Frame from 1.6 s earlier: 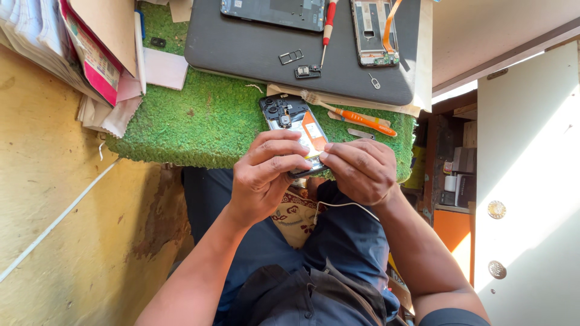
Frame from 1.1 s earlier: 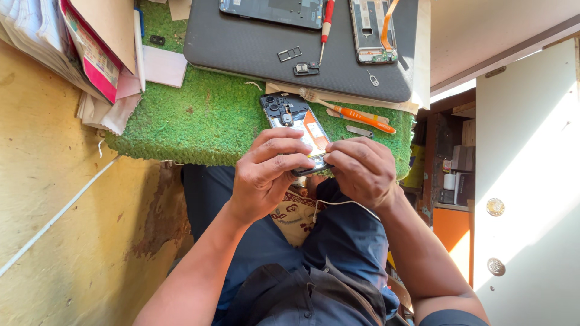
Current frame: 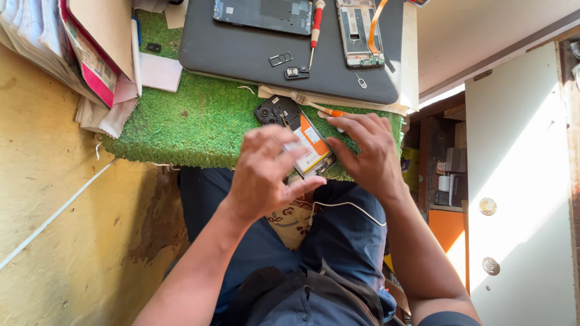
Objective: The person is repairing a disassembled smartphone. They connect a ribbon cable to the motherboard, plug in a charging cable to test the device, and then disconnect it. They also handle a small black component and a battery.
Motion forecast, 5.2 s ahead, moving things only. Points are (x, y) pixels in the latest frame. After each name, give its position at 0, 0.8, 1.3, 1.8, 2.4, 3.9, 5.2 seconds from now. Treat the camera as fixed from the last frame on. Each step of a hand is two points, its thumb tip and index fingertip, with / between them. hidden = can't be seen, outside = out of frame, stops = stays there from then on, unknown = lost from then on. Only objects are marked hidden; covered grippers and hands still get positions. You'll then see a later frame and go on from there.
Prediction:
left hand: (324, 187)/(306, 146) (324, 188)/(302, 116) (323, 189)/(308, 123) (322, 189)/(326, 149) (321, 189)/(330, 157) (322, 186)/(318, 142) (324, 189)/(329, 157)
right hand: (330, 140)/(333, 121) (335, 148)/(319, 134) (335, 152)/(321, 141) (344, 169)/(335, 163) (346, 170)/(336, 163) (349, 175)/(336, 159) (341, 181)/(331, 160)

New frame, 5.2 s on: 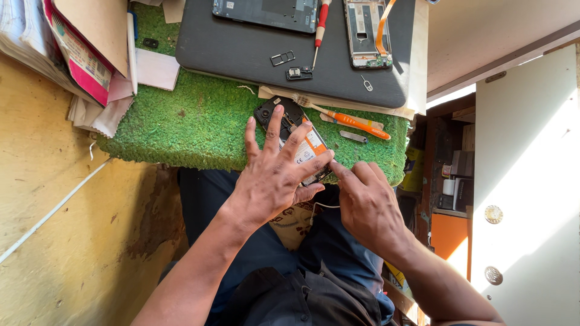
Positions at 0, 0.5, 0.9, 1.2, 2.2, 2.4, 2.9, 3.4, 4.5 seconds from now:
right hand: (342, 184)/(333, 161) (344, 184)/(336, 164) (343, 177)/(337, 161) (342, 172)/(342, 155) (339, 169)/(344, 163) (342, 167)/(345, 160) (337, 167)/(342, 163) (345, 168)/(352, 164) (340, 171)/(347, 168)

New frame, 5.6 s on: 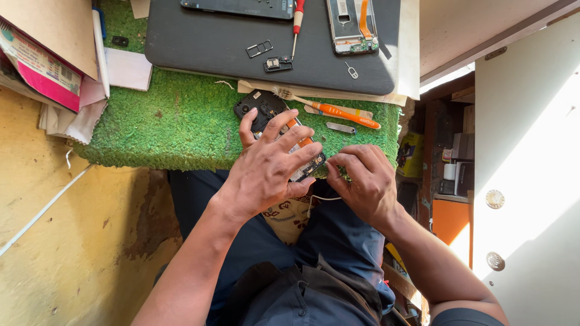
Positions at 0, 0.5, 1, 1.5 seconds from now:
left hand: (314, 184)/(317, 149) (310, 188)/(325, 141) stops
right hand: (329, 166)/(335, 160) (327, 165)/(331, 157) (325, 162)/(331, 156) (315, 160)/(322, 160)

